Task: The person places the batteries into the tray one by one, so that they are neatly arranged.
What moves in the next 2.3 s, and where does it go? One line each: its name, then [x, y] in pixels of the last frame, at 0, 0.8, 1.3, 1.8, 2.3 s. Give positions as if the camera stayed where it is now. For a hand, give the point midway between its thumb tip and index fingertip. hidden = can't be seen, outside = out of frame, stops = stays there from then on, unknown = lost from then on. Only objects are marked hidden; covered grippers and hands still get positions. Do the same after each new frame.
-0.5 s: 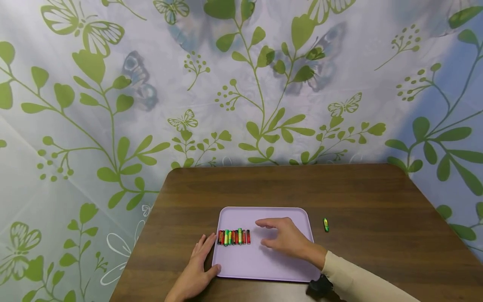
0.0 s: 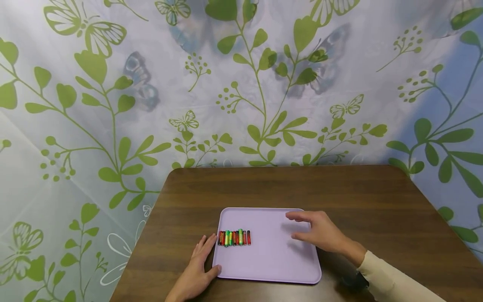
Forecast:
green and yellow battery: [325, 225] [325, 225] [325, 223] [300, 222] [264, 231]
right hand: [293, 227] [329, 221] [326, 224] [302, 222] [267, 231]

